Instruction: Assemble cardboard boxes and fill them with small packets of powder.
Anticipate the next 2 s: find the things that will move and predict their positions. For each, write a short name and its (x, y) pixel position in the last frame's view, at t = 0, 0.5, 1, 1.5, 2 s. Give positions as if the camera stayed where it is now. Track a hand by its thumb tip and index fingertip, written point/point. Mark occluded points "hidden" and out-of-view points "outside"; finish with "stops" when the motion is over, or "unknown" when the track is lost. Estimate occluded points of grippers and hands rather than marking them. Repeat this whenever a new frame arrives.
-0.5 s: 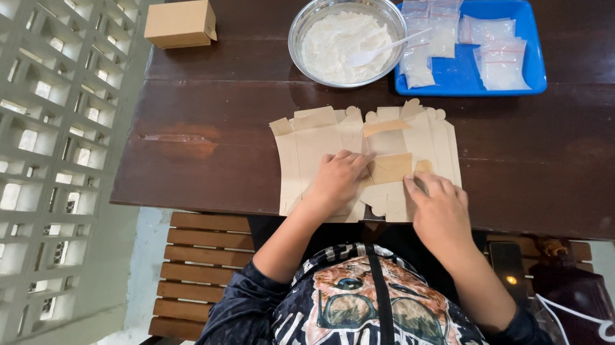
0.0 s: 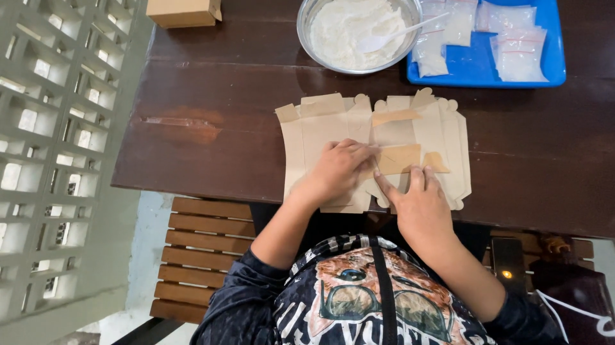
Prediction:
left hand: (367, 164)/(379, 151) (360, 165)/(376, 151) (353, 201)/(362, 161) (351, 221)/(353, 183) (358, 224)/(356, 174)
right hand: (397, 198)/(379, 177) (379, 199)/(364, 187) (402, 195)/(385, 175) (400, 198)/(383, 177) (383, 202)/(364, 181)

